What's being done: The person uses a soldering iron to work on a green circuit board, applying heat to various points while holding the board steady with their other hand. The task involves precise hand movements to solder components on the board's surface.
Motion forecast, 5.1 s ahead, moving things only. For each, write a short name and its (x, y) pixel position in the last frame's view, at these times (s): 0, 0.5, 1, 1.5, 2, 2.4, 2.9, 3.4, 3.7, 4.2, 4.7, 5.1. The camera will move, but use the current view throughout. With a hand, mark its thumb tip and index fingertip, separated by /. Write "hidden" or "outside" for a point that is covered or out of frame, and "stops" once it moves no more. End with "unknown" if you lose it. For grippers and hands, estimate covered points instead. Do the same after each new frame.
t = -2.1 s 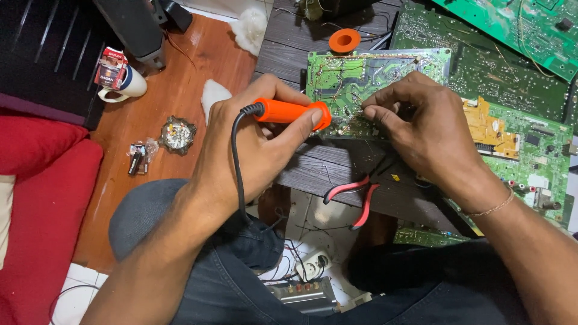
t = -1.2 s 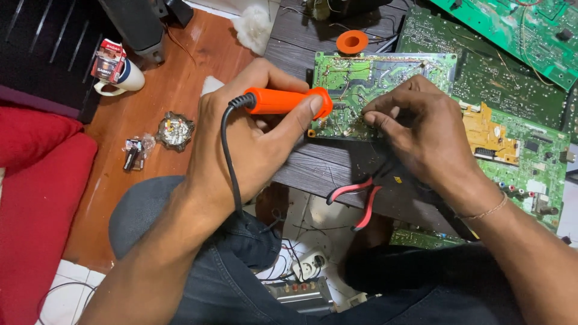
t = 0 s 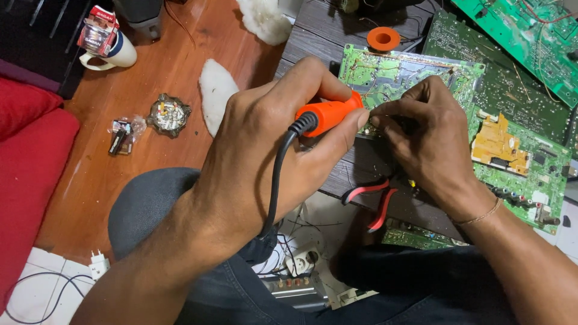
left hand: (361, 119)/(338, 107) (360, 120)/(337, 109) (357, 120)/(332, 111) (356, 121)/(333, 112) (354, 122)/(328, 112) (354, 121)/(327, 114) (355, 121)/(330, 113) (357, 127)/(330, 116) (357, 130)/(334, 117) (359, 130)/(334, 118) (354, 128)/(330, 119) (362, 126)/(346, 117)
right hand: (376, 119)/(378, 108) (375, 120)/(378, 108) (379, 116)/(381, 108) (374, 122)/(377, 114) (377, 119)/(378, 114) (385, 115)/(384, 110) (387, 113)/(385, 110) (372, 132)/(370, 118) (371, 133)/(378, 118) (365, 136)/(380, 130) (410, 102)/(411, 101) (402, 100)/(397, 97)

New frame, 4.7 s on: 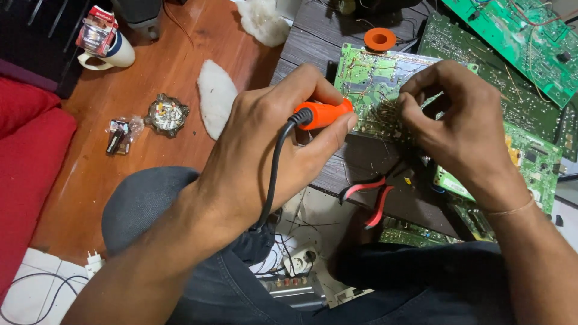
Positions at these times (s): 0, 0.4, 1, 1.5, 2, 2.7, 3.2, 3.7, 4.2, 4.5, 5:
orange soldering iron: (328, 114) (338, 113) (344, 116) (346, 119) (352, 122) (354, 120) (351, 119) (348, 116) (351, 119) (350, 118) (328, 95)
left hand: (352, 123)/(328, 114) (359, 121)/(343, 112) (363, 125)/(349, 116) (366, 129)/(355, 119) (369, 131)/(352, 122) (373, 126)/(353, 118) (369, 124)/(349, 118) (369, 125)/(349, 117) (371, 123)/(351, 116) (367, 123)/(350, 115) (357, 98)/(332, 94)
right hand: (405, 100)/(406, 99) (398, 98)/(393, 95) (394, 113)/(387, 110) (392, 115)/(386, 110) (385, 113)/(384, 109) (387, 110)/(385, 107) (386, 109)/(384, 106) (383, 110)/(383, 107) (384, 110)/(383, 106) (384, 110)/(383, 107) (377, 116)/(379, 111)

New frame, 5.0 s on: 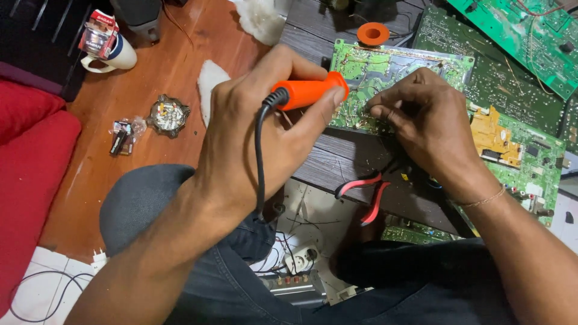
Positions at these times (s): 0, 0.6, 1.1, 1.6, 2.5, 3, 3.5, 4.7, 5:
orange soldering iron: (312, 91) (314, 95) (316, 98) (315, 100) (315, 104) (334, 120) (337, 120) (333, 108) (330, 106)
left hand: (342, 94)/(317, 90) (340, 102)/(314, 95) (339, 107)/(314, 98) (337, 108)/(312, 96) (340, 110)/(312, 101) (354, 129)/(334, 116) (355, 127)/(344, 117) (351, 110)/(334, 104) (349, 105)/(333, 102)
right hand: (372, 112)/(373, 107) (367, 114)/(371, 103) (369, 113)/(373, 111) (375, 112)/(370, 107) (377, 111)/(372, 103) (383, 107)/(375, 102) (393, 108)/(384, 102) (379, 111)/(370, 100) (380, 114)/(368, 100)

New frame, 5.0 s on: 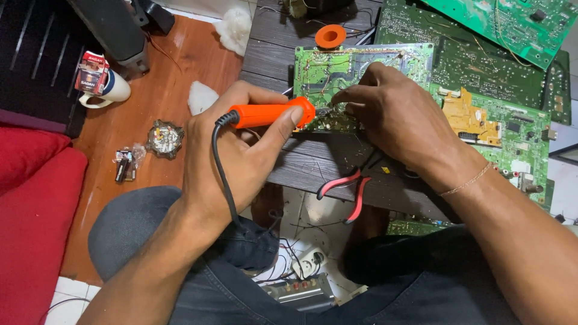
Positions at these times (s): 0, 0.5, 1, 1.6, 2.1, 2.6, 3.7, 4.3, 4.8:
orange soldering iron: (280, 115) (273, 112) (222, 89) (226, 104) (275, 128) (287, 127) stops
left hand: (296, 112)/(284, 111) (290, 110)/(278, 105) (239, 80)/(225, 80) (249, 98)/(232, 97) (295, 132)/(281, 122) (305, 129)/(295, 123) (307, 134)/(294, 128) (304, 130)/(291, 121) (308, 130)/(290, 126)
right hand: (349, 113)/(336, 100) (348, 104)/(337, 97) (331, 109)/(324, 100) (332, 114)/(335, 103) (364, 93)/(362, 89) (365, 97)/(357, 94) (354, 95)/(352, 92) (355, 105)/(351, 103) (355, 107)/(350, 104)

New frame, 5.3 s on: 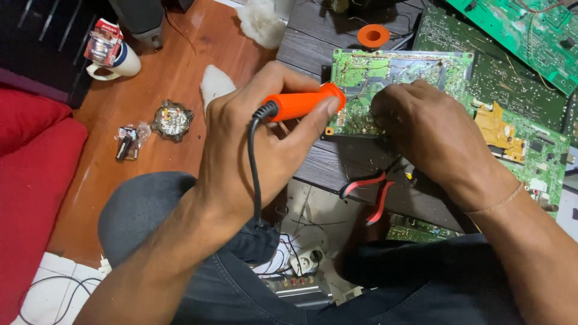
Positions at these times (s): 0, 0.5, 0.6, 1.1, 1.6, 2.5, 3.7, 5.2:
orange soldering iron: (309, 103) (301, 108) (301, 108) (300, 110) (295, 108) (309, 114) (314, 117) (320, 123)
left hand: (336, 106)/(315, 97) (331, 112)/(303, 104) (330, 114)/(303, 104) (326, 118)/(299, 108) (321, 116)/(291, 105) (333, 123)/(306, 113) (335, 126)/(313, 116) (343, 134)/(320, 121)
right hand: (390, 123)/(385, 116) (375, 125)/(381, 120) (374, 120)/(382, 123) (373, 120)/(380, 116) (372, 115)/(381, 116) (389, 106)/(387, 101) (376, 125)/(372, 127) (401, 113)/(395, 106)

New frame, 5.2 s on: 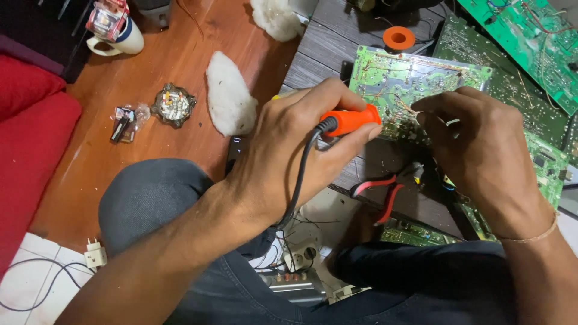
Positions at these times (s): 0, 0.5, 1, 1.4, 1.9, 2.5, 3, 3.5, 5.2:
orange soldering iron: (354, 120) (361, 121) (359, 121) (365, 122) (368, 122) (377, 126) (376, 126) (371, 119) (293, 124)
left hand: (376, 133)/(355, 117) (379, 129)/(370, 113) (373, 126)/(366, 109) (383, 131)/(368, 115) (388, 125)/(364, 120) (396, 135)/(380, 117) (394, 137)/(380, 119) (393, 125)/(375, 110) outside
right hand: (422, 118)/(416, 110) (453, 118)/(442, 113) (458, 121)/(450, 116) (452, 124)/(446, 119) (451, 127)/(440, 124) (449, 126)/(439, 132) (448, 128)/(437, 135) (446, 127)/(436, 133) (408, 136)/(406, 123)

